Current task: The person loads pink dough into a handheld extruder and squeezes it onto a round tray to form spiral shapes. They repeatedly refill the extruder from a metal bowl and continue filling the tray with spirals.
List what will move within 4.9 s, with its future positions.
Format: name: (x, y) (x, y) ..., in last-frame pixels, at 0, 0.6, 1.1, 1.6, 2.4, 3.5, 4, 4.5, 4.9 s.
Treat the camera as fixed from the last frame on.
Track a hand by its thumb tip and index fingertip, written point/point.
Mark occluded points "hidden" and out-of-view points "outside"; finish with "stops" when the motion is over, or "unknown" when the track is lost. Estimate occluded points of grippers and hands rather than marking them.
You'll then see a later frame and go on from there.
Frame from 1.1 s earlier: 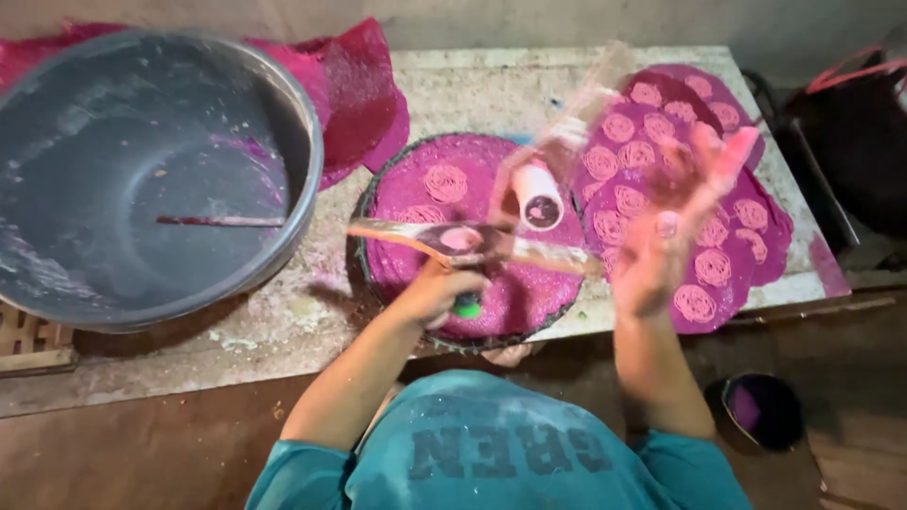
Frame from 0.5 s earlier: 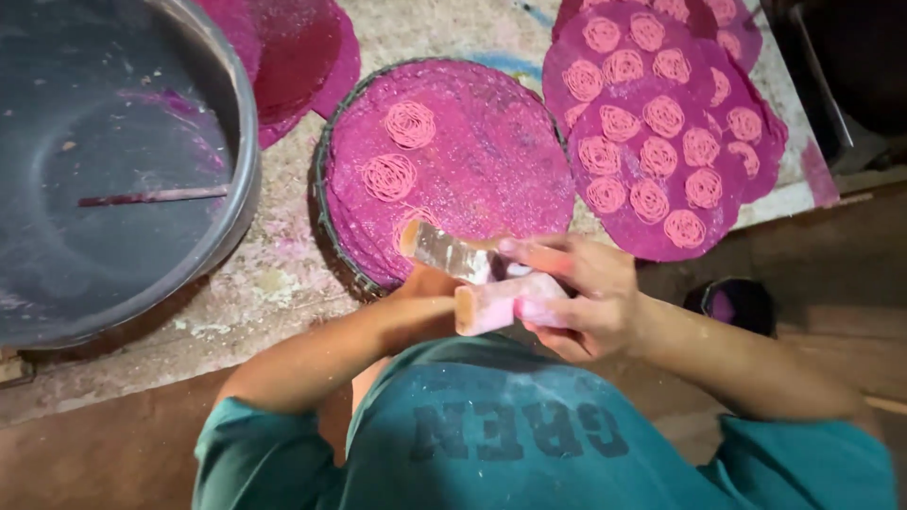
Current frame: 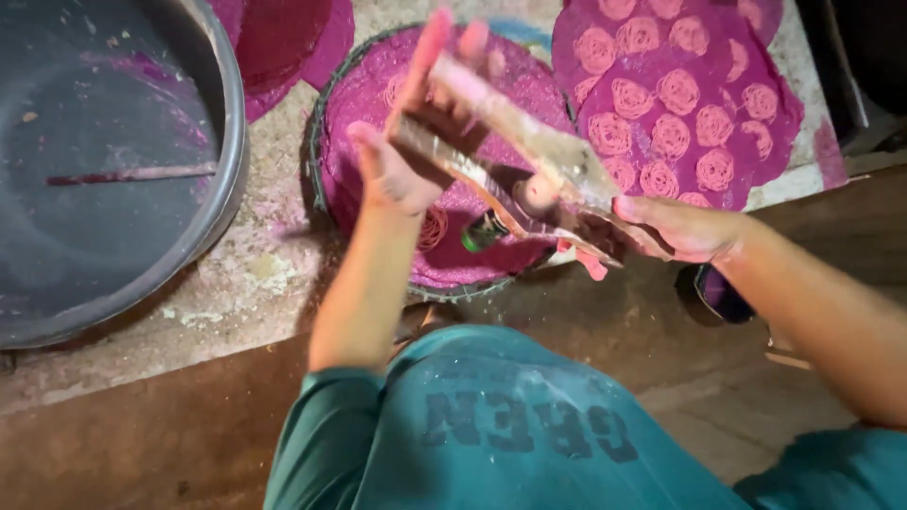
wooden hand-press dough extruder: (536, 184) (518, 168) (510, 158) (504, 158) (521, 141) (446, 126) (444, 119) (454, 104) (462, 103)
left hand: (364, 137)/(441, 50) (398, 89)/(421, 100) (388, 68)/(411, 83) (377, 64)/(403, 83) (466, 156)/(483, 147) (320, 59)/(350, 86) (309, 42)/(343, 73) (336, 43)/(361, 56) (424, 138)/(439, 122)
right hand: (623, 198)/(572, 243) (575, 191)/(579, 232) (572, 183)/(588, 227) (567, 185)/(588, 226) (576, 174)/(585, 197) (501, 141)/(517, 168) (502, 128)/(514, 147) (509, 116)/(519, 127) (510, 123)/(516, 135)

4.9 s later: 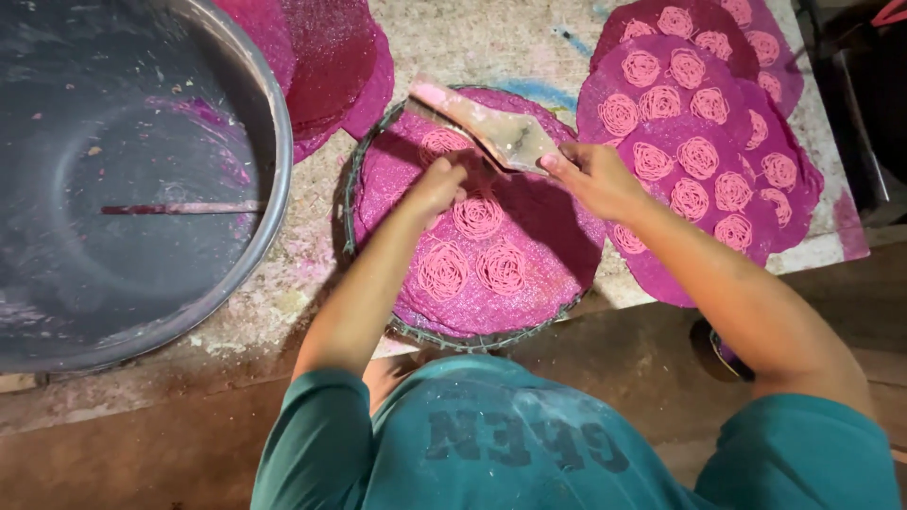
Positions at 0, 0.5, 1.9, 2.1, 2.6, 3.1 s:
wooden hand-press dough extruder: (502, 139) (555, 118) (566, 155) (563, 156) (606, 124) (404, 352)
left hand: (460, 169)/(475, 155) (485, 205)/(491, 182) (490, 72)/(495, 105) (478, 89)/(519, 106) (495, 195)/(497, 146) (438, 351)/(420, 289)
right hand: (546, 160)/(550, 171) (607, 156)/(595, 184) (612, 184)/(624, 192) (616, 183)/(617, 192) (642, 167)/(636, 166) (516, 374)/(514, 317)

